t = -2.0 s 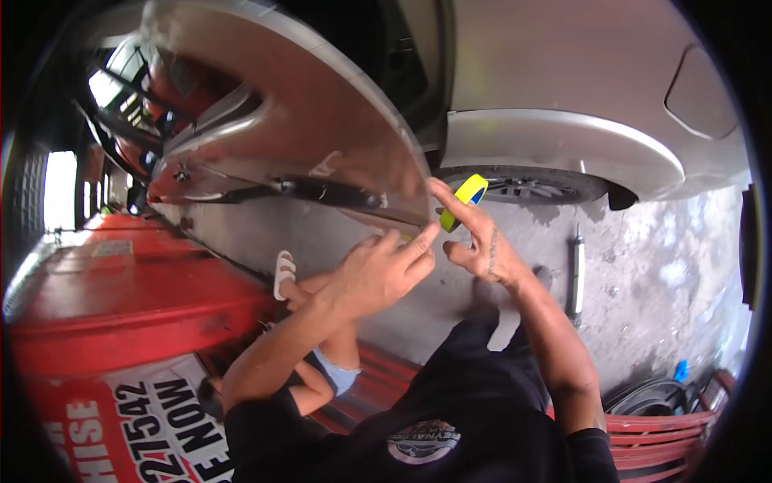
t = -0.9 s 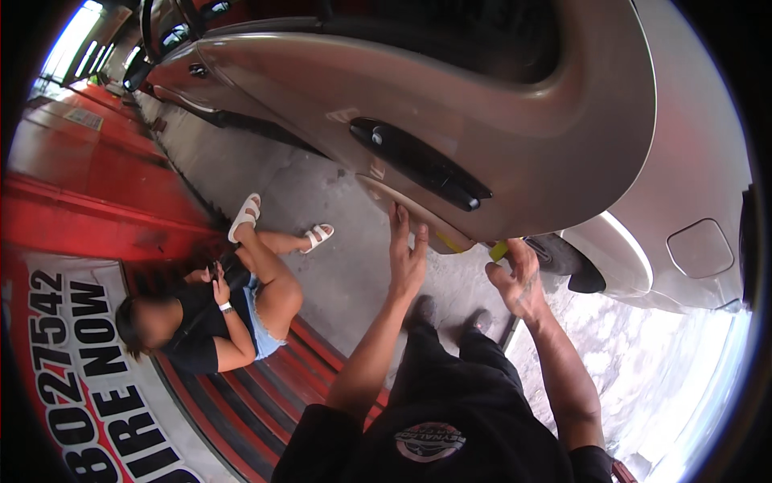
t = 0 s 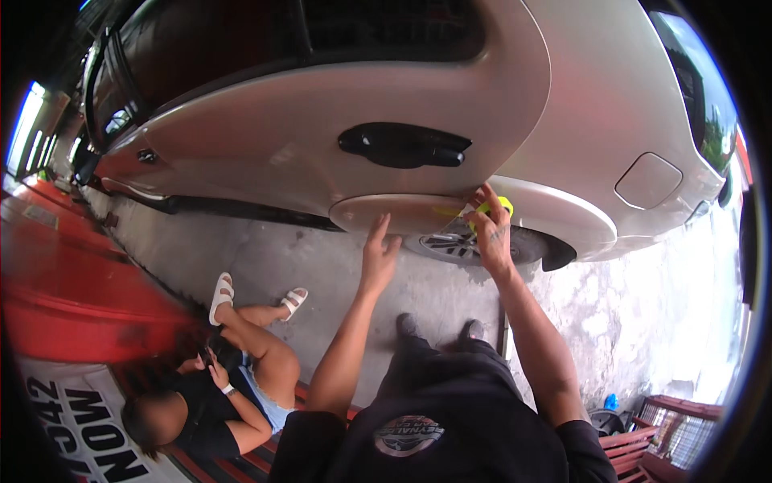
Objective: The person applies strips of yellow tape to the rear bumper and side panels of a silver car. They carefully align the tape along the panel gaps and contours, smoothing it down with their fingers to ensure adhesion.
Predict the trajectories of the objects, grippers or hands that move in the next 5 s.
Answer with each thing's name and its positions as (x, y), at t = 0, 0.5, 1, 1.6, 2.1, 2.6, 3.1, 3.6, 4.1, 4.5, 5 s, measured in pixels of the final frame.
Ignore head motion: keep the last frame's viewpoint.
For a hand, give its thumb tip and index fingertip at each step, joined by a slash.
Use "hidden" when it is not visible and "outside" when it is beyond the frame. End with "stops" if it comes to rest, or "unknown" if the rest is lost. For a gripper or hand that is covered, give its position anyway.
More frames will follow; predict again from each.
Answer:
yellow tape roll: (497, 210) (502, 205) (464, 274) (465, 255) (459, 265) (452, 270) (453, 264) (413, 250) (401, 240) (396, 225) (393, 225)
left hand: (398, 239)/(387, 215) (407, 253)/(403, 233) (450, 279)/(458, 268) (459, 285)/(461, 269) (464, 298)/(469, 280) (459, 297)/(460, 279) (434, 269)/(428, 251) (391, 228)/(388, 228) (380, 172)/(376, 170) (385, 157)/(385, 155) (380, 158)/(379, 157)
right hand: (473, 216)/(477, 179) (486, 206)/(491, 171) (485, 286)/(482, 249) (482, 277)/(489, 266) (486, 281)/(489, 271) (480, 278)/(483, 271) (464, 284)/(464, 268) (414, 275)/(422, 264) (401, 254)/(404, 229) (396, 240)/(398, 214) (394, 241)/(393, 213)

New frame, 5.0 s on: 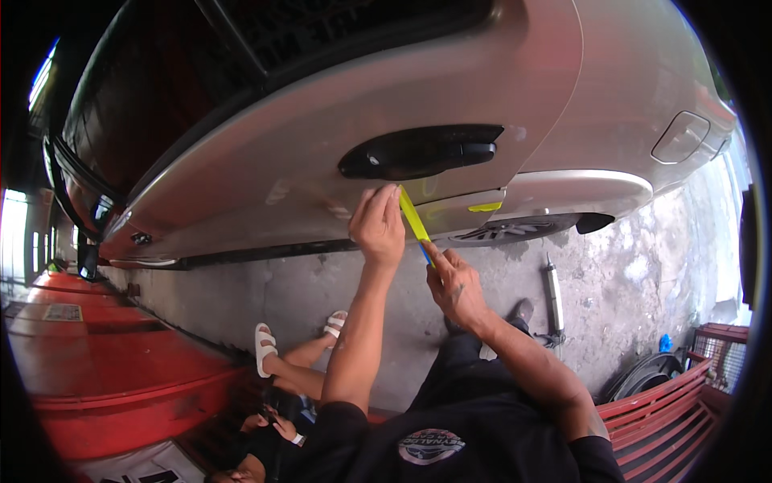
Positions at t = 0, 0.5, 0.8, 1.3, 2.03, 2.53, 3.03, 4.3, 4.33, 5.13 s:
yellow tape roll: (428, 255) (421, 258) (425, 253) (421, 249) (418, 248) (419, 245) (421, 240) hidden hidden (419, 236)
long yellow tape strip: (413, 214) (404, 210) (412, 213) (413, 207) (411, 205) (410, 204) (410, 197) stops
left hand: (394, 189)/(393, 188) (376, 178)/(374, 175) (389, 189)/(387, 186) (394, 182)/(383, 188) (403, 194)/(395, 199) (403, 218)/(394, 215) (408, 212)/(402, 210) (412, 204)/(403, 212) stops
right hand: (433, 272)/(425, 242) (423, 277)/(417, 242) (427, 272)/(422, 243) (423, 268)/(420, 237) (423, 265)/(421, 236) (422, 263)/(421, 234) (424, 255)/(422, 227) (418, 252)/(419, 224) (418, 252)/(419, 224) (421, 245)/(422, 219)

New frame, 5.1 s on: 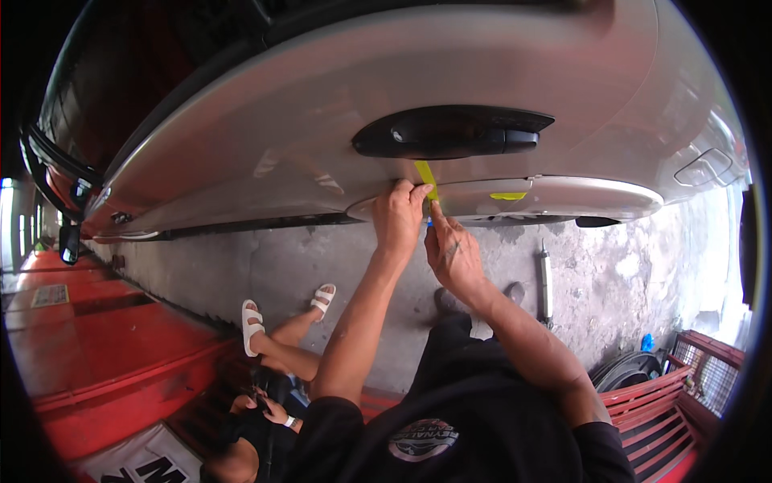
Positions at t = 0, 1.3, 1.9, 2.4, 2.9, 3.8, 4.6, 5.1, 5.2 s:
yellow tape roll: (431, 222) (463, 230) (474, 224) (483, 218) (482, 229) (523, 252) (519, 299) (534, 314) (536, 314)
silver rear car door: (341, 87) (341, 87) (341, 87) (341, 87) (341, 87) (341, 87) (344, 75) (322, 75) (321, 76)
left hand: (425, 187)/(417, 195) (439, 189)/(424, 201) (438, 193)/(436, 201) (452, 190)/(418, 195) (448, 196)/(382, 199) (422, 195)/(371, 197) (484, 143)/(453, 119) (447, 131)/(400, 114) (443, 131)/(398, 115)
right hand: (433, 231)/(435, 203) (465, 239)/(450, 192) (474, 221)/(445, 183) (492, 224)/(453, 183) (493, 240)/(462, 193) (526, 259)/(531, 220) (525, 314)/(521, 288) (538, 329)/(533, 306) (541, 329)/(535, 305)

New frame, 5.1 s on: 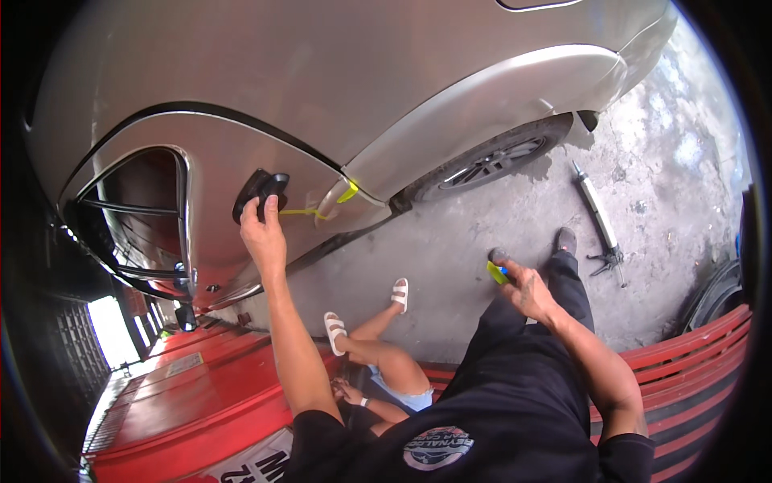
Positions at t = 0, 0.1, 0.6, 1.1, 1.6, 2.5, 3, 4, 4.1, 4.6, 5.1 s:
yellow tape roll: (498, 273) (502, 272) (511, 270) (575, 256) (572, 248) (451, 236) (410, 225) (434, 211) (440, 212) (436, 215) hidden
short yellow tape strip: hidden hidden hidden hidden hidden hidden hidden (345, 202) (353, 197) (356, 184) (353, 185)
left hand: (271, 196)/(257, 197) (270, 197)/(256, 198) (270, 204)/(262, 200) (374, 263)/(366, 255) (379, 240)/(356, 228) (372, 228)/(345, 216) (403, 230)/(401, 223) (326, 208)/(325, 207) (333, 203)/(331, 201) (347, 193)/(336, 186) (346, 190)/(333, 183)
right hand: (507, 289)/(498, 263) (510, 288)/(500, 262) (521, 286)/(512, 263) (575, 260)/(573, 244) (575, 255)/(572, 236) (458, 241)/(457, 223) (417, 231)/(417, 224) (396, 221)/(361, 193) (399, 217)/(364, 191) (399, 217)/(365, 191) (389, 217)/(353, 191)

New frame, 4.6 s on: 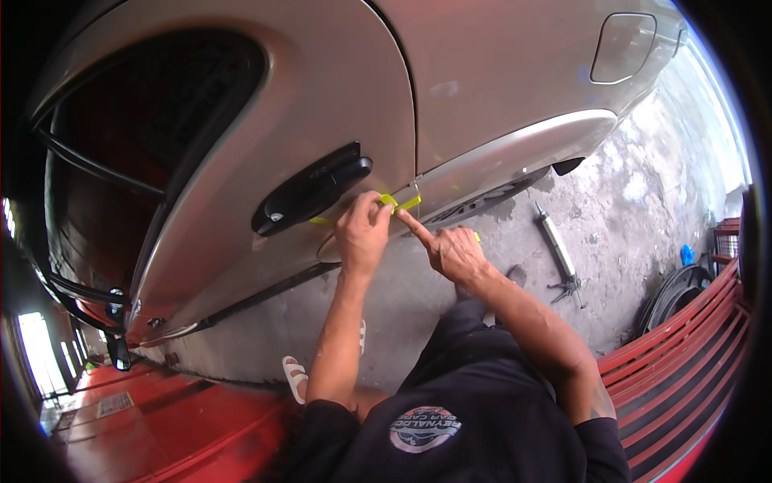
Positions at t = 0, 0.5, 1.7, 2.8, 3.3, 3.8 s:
yellow tape roll: (475, 238) hidden hidden (443, 240) (463, 248) (537, 289)
left hand: (387, 208)/(378, 199) (386, 205)/(379, 194) (398, 236)/(389, 208) (411, 243)/(393, 209) (401, 214)/(389, 204) (395, 195)/(382, 213)
right hand: (431, 240)/(401, 210) (427, 239)/(397, 206) (444, 231)/(405, 196) (452, 218)/(401, 193) (468, 223)/(436, 195) (543, 268)/(533, 245)

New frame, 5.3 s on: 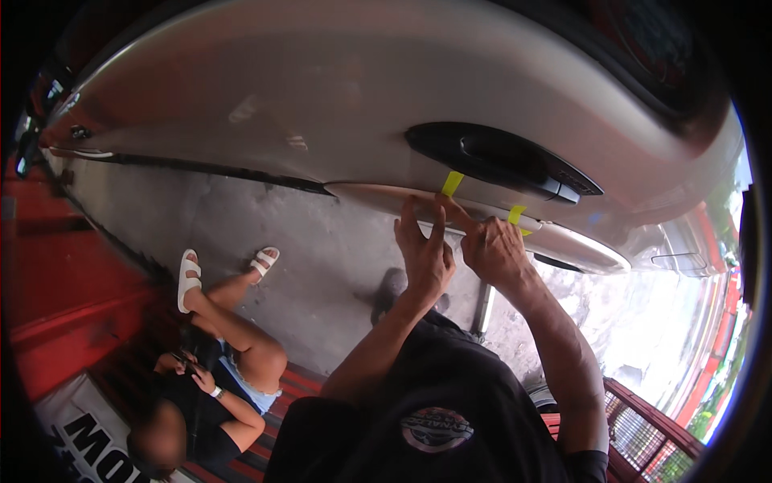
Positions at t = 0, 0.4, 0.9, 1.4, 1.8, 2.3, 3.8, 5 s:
yellow tape roll: hidden hidden hidden hidden hidden (473, 322) (452, 415) (561, 377)
left hand: (438, 243)/(441, 206) (444, 250)/(444, 209) (444, 249)/(449, 208) (431, 240)/(427, 204) (380, 214)/(362, 188) (372, 195)/(348, 183) (472, 310)/(469, 300) (491, 338)/(480, 332)
right hand: (474, 234)/(447, 197) (479, 237)/(446, 199) (491, 245)/(461, 201) (495, 257)/(469, 212) (489, 254)/(462, 212) (470, 327)/(470, 301) (453, 413)/(457, 407) (555, 385)/(554, 378)

